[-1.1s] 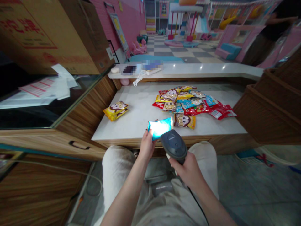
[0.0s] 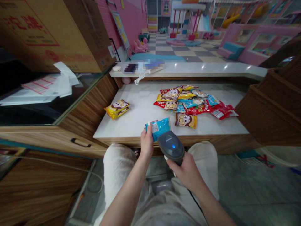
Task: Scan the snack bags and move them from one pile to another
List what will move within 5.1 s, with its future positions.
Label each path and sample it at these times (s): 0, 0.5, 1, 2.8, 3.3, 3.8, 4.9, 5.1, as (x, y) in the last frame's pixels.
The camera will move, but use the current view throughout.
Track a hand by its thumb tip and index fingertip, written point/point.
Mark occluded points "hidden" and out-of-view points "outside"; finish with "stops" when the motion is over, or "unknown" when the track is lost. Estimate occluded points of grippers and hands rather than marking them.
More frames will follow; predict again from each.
gray barcode scanner: (172, 147) (172, 146) (170, 145) (186, 148) (188, 150) (179, 147) (175, 149) (176, 148)
blue snack bag: (158, 128) (158, 127) (157, 127) (132, 106) stops
yellow snack bag: (186, 121) (186, 121) (186, 121) (188, 120) (188, 120) (159, 126) (145, 122) (119, 116)
left hand: (151, 122)/(157, 122) (157, 123)/(157, 122) (151, 121)/(156, 123) (180, 127)/(183, 116) (183, 125)/(186, 117) (154, 124)/(157, 125) (141, 123)/(142, 119) (120, 123)/(115, 115)
right hand: (167, 158)/(167, 159) (167, 157)/(169, 161) (166, 157)/(167, 159) (180, 158)/(181, 164) (181, 159)/(182, 165) (173, 157)/(173, 162) (170, 160)/(172, 165) (170, 159)/(172, 164)

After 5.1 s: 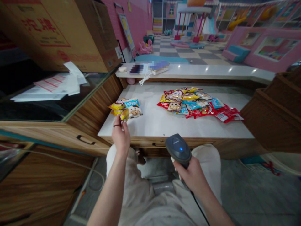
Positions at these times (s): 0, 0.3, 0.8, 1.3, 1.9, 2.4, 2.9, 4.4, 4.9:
gray barcode scanner: (179, 149) (175, 149) (179, 147) (186, 146) (183, 147) (178, 147) (176, 140) (181, 143) (185, 144)
yellow snack bag: (124, 115) (122, 116) (121, 107) (121, 111) stops
yellow snack bag: (175, 96) (175, 96) (175, 96) (176, 94) (167, 105) (164, 121) (166, 121) (131, 101) (131, 101)
left hand: (125, 122)/(119, 114) (129, 120)/(118, 113) (134, 109)/(123, 102) (178, 104)/(180, 92) (160, 106)/(162, 105) (157, 117)/(158, 118) (159, 119)/(161, 119) (158, 106)/(158, 95) (168, 100)/(170, 96)
right hand: (173, 160)/(174, 165) (170, 160)/(171, 164) (173, 156)/(174, 162) (181, 155)/(181, 159) (177, 155)/(177, 160) (172, 156)/(174, 161) (170, 149)/(173, 154) (175, 150)/(176, 157) (179, 152)/(179, 158)

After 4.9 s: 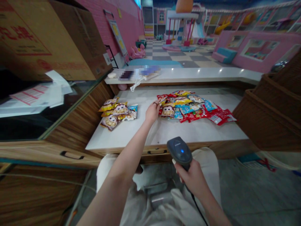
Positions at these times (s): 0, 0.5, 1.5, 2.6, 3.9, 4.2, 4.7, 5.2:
gray barcode scanner: (180, 152) (177, 151) (172, 149) (174, 151) (181, 150) (178, 152) (172, 152) (168, 150)
yellow snack bag: (160, 102) (151, 127) (153, 129) (109, 115) (113, 111) stops
yellow snack bag: (168, 111) (168, 111) (168, 111) (168, 111) (167, 111) (156, 121) (156, 127) (157, 128)
left hand: (161, 106)/(162, 101) (147, 121)/(148, 122) (153, 130)/(152, 124) (113, 118)/(112, 109) (167, 119)/(170, 108) (154, 125)/(155, 117) (154, 128)/(153, 121) (152, 123)/(153, 126)

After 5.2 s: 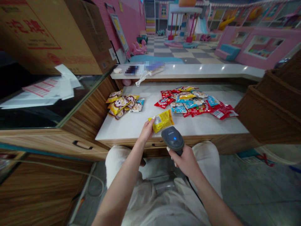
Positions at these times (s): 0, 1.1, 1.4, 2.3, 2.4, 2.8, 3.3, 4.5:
gray barcode scanner: (173, 139) (176, 140) (177, 140) (182, 138) (182, 138) (185, 138) (179, 141) (177, 141)
yellow snack bag: (162, 121) (156, 116) (115, 108) (124, 99) stops
red snack bag: (163, 102) (163, 102) (163, 102) (163, 102) (163, 102) (166, 100) (158, 116) (157, 116)
left hand: (157, 116)/(158, 119) (147, 113)/(151, 112) (119, 114)/(113, 107) (156, 113)/(155, 100) (161, 112)/(162, 100) (164, 107)/(165, 101) (150, 110)/(154, 112) (148, 110)/(151, 112)

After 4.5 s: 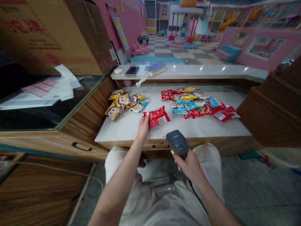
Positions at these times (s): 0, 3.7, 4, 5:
gray barcode scanner: (178, 143) (175, 142) (179, 143) (186, 143)
red snack bag: (157, 117) (113, 108) stops
red snack bag: (168, 95) (161, 122) (139, 110) (119, 97)
left hand: (148, 112)/(151, 113) (155, 117)/(155, 121) (133, 110)/(135, 111) (176, 116)/(175, 103)
right hand: (173, 152)/(176, 158) (171, 152)/(174, 158) (173, 153)/(176, 159) (181, 152)/(183, 157)

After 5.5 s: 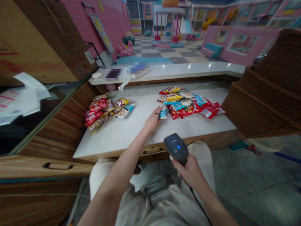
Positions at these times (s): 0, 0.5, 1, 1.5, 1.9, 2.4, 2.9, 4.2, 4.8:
gray barcode scanner: (176, 148) (171, 149) (168, 149) (169, 149) (168, 151) (168, 149) (175, 147) hidden (168, 149)
blue snack bag: (163, 112) (147, 121) (147, 124) (144, 122) (98, 120) (107, 121) stops
yellow snack bag: (174, 98) (174, 98) (174, 98) (174, 98) (174, 98) (174, 98) (174, 98) (149, 122) (149, 123)
left hand: (162, 119)/(163, 107) (141, 118)/(144, 118) (142, 119)/(144, 120) (140, 119)/(143, 118) (107, 121)/(93, 112) (119, 124)/(108, 113) (158, 114)/(155, 100) (145, 121)/(145, 121) (146, 122)/(145, 121)
right hand: (173, 158)/(174, 163) (166, 160)/(169, 167) (163, 161)/(167, 169) (164, 161)/(167, 167) (162, 161)/(166, 167) (162, 159)/(164, 165) (171, 157)/(174, 164) unknown

